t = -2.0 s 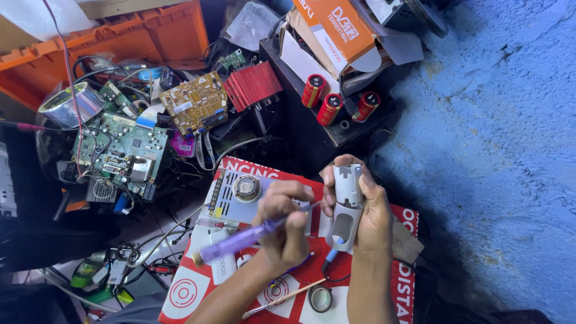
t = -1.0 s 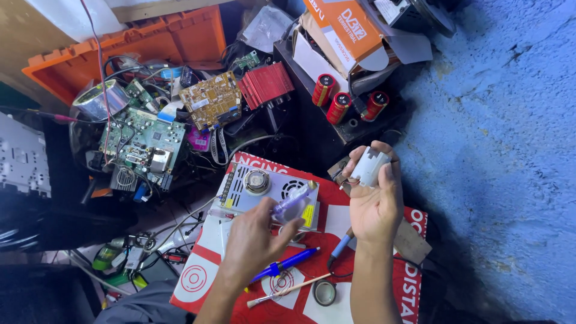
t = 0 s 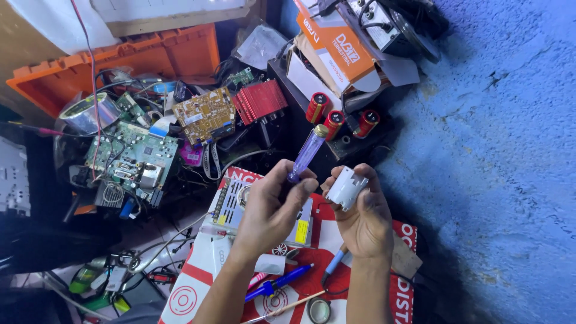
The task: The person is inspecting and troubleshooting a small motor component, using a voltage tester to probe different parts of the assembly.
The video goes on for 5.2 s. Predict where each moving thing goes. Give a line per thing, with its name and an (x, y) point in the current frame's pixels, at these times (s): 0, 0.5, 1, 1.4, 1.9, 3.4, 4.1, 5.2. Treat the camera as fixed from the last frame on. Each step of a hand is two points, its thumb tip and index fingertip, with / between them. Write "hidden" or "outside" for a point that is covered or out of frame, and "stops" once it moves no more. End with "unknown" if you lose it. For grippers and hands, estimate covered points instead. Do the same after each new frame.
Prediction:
purple voltage tester screwdriver: (306, 156) (327, 168) (335, 172) (336, 171) (334, 170) (331, 167) (337, 172) (313, 173)
small white cylindrical motor: (346, 188) (348, 190) (353, 196) (355, 200) (354, 198) (353, 193) (354, 192) (375, 205)
left hand: (311, 183)/(313, 182) (332, 212)/(325, 193) (337, 210)/(336, 198) (334, 208)/(340, 202) (330, 205)/(345, 187) (331, 203)/(338, 185) (342, 215)/(337, 182) (341, 215)/(338, 184)
right hand: (365, 195)/(358, 170) (362, 205)/(362, 197) (363, 213)/(363, 198) (361, 226)/(367, 207) (352, 223)/(364, 205) (361, 207)/(363, 201) (367, 200)/(359, 201) (372, 182)/(370, 196)

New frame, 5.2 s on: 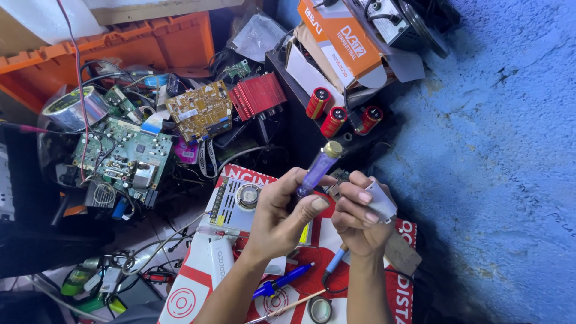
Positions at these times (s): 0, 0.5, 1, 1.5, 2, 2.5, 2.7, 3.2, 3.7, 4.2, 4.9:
purple voltage tester screwdriver: (318, 170) (279, 146) (263, 177) (275, 191) (281, 181) (292, 202) (293, 200) (308, 221) (331, 255) (283, 253) (270, 218)
small white cylindrical motor: (379, 202) (356, 193) (356, 194) (361, 195) (366, 199) (374, 203) (374, 206) (374, 201) (383, 193) (341, 185) (341, 183)
left hand: (347, 215)/(344, 182) (282, 173)/(306, 164) (290, 199)/(301, 172) (327, 196)/(315, 189) (329, 191)/(318, 186) (348, 209)/(335, 206) (349, 208)/(338, 207) (359, 220)/(356, 216) (377, 224)/(371, 216) (333, 215)/(331, 207) (324, 200)/(324, 196)
right hand: (376, 178)/(374, 193) (379, 183)/(365, 185) (376, 198)/(376, 191) (383, 203)/(366, 196) (397, 199)/(373, 194) (407, 194)/(380, 197) (401, 194)/(380, 201) (401, 183)/(379, 201) (413, 180)/(383, 184) (358, 186)/(346, 189) (358, 188)/(344, 188)

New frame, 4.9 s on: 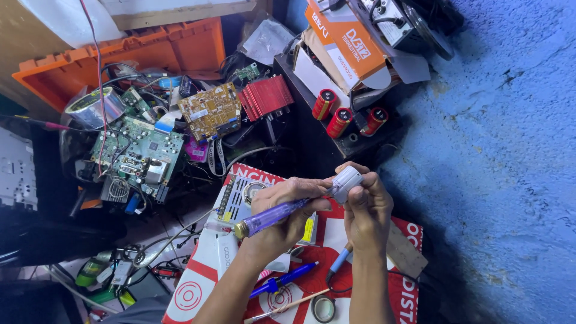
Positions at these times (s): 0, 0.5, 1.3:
purple voltage tester screwdriver: (275, 214) (267, 207) (305, 180)
left hand: (327, 198)/(328, 195) (327, 200)/(322, 196) (345, 206)/(323, 169)

